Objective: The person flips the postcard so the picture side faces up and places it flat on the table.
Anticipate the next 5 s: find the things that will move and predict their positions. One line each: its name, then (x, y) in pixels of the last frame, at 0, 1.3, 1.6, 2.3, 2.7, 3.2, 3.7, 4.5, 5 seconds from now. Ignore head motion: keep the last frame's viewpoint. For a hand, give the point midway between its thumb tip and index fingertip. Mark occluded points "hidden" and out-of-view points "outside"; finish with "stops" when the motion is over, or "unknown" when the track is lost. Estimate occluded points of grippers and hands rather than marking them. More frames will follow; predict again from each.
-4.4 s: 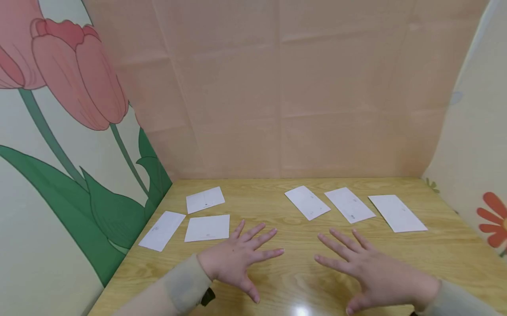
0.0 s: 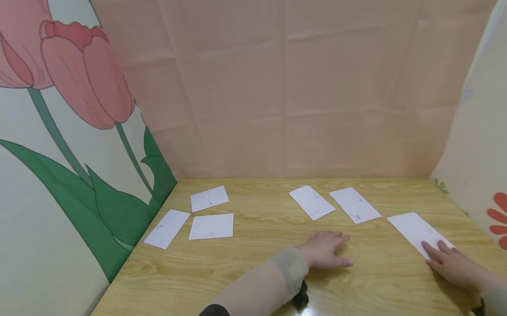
postcard with blue front and white back: (421, 234) hidden (362, 252) (334, 250) (319, 249) (309, 250) (299, 252) stops
left hand: (362, 249) (356, 254) (357, 257) (330, 251) (314, 250) (304, 253) (295, 256) (293, 254) (289, 248)

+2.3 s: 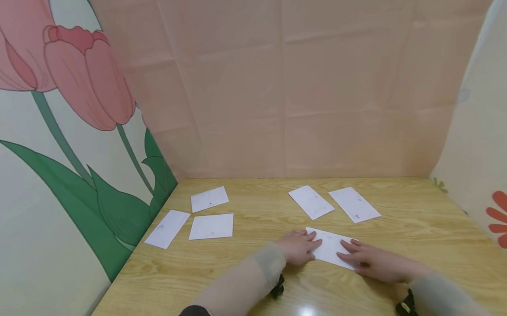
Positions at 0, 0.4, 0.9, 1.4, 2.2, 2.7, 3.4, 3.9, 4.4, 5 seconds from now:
postcard with blue front and white back: (332, 248) (317, 247) (307, 249) (297, 251) stops
left hand: (329, 250) (313, 250) (303, 253) (294, 256) (292, 254) (288, 247) (287, 242) stops
right hand: (353, 263) (338, 262) (327, 261) (318, 262) (315, 253) (316, 247) (318, 244) stops

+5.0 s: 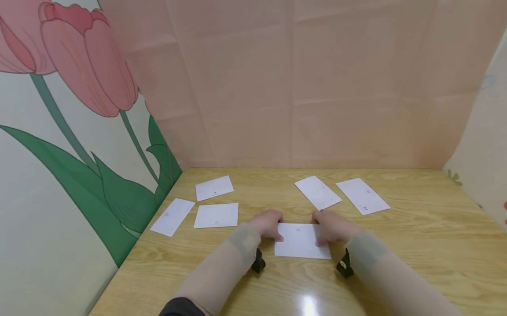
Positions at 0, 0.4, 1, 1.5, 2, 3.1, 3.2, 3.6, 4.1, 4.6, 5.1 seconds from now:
postcard with blue front and white back: (303, 241) (302, 240) (303, 240) (302, 234) (301, 227) (300, 232) (300, 233) (300, 235) (300, 238) stops
left hand: (292, 234) (292, 232) (292, 228) (291, 224) (291, 219) (290, 237) (290, 238) (290, 242) (289, 251) (290, 254) (289, 257)
right hand: (324, 236) (324, 232) (326, 228) (328, 223) (328, 219) (331, 241) (331, 243) (330, 248) (330, 254) (330, 259) (330, 259)

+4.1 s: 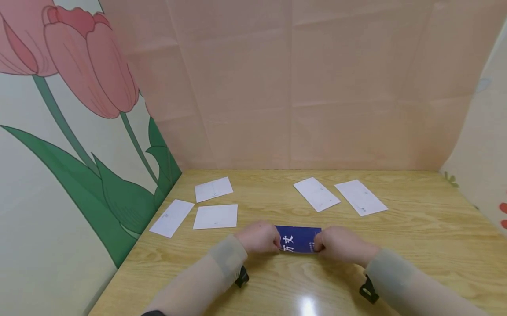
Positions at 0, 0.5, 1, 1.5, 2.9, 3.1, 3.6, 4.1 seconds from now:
postcard with blue front and white back: (298, 239) (298, 241) (297, 242) (297, 241) (299, 245) (301, 245) (316, 246) (338, 249)
left hand: (288, 251) (288, 254) (287, 257) (288, 258) (281, 244) (272, 238) (251, 229) (240, 226)
right hand: (328, 255) (328, 259) (328, 260) (328, 259) (315, 254) (318, 254) (330, 260) (350, 265)

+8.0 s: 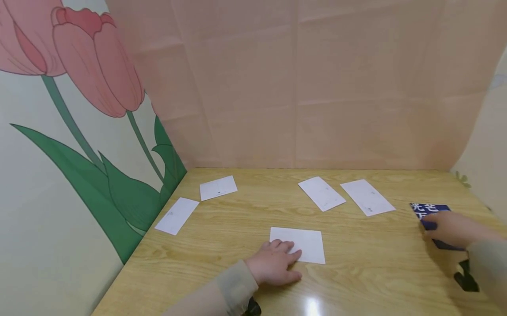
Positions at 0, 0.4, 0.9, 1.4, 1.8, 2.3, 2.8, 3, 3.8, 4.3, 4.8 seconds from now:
left hand: (312, 264) (312, 264) (311, 261) (310, 253) (303, 243) (293, 235) stops

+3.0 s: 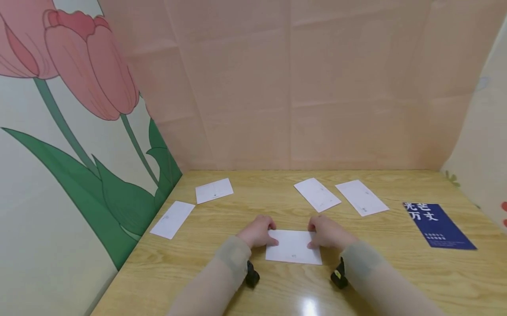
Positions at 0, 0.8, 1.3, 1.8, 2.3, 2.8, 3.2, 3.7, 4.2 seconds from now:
white-backed postcard: (294, 247) (294, 247) (294, 247) (293, 246) (294, 246) (294, 245) (296, 244) (298, 238) (297, 233)
left hand: (286, 238) (287, 238) (286, 238) (287, 237) (287, 237) (287, 233) (286, 230) (289, 223) (288, 220)
right hand: (318, 240) (318, 240) (318, 239) (317, 239) (317, 240) (319, 235) (320, 233) (322, 226) (323, 221)

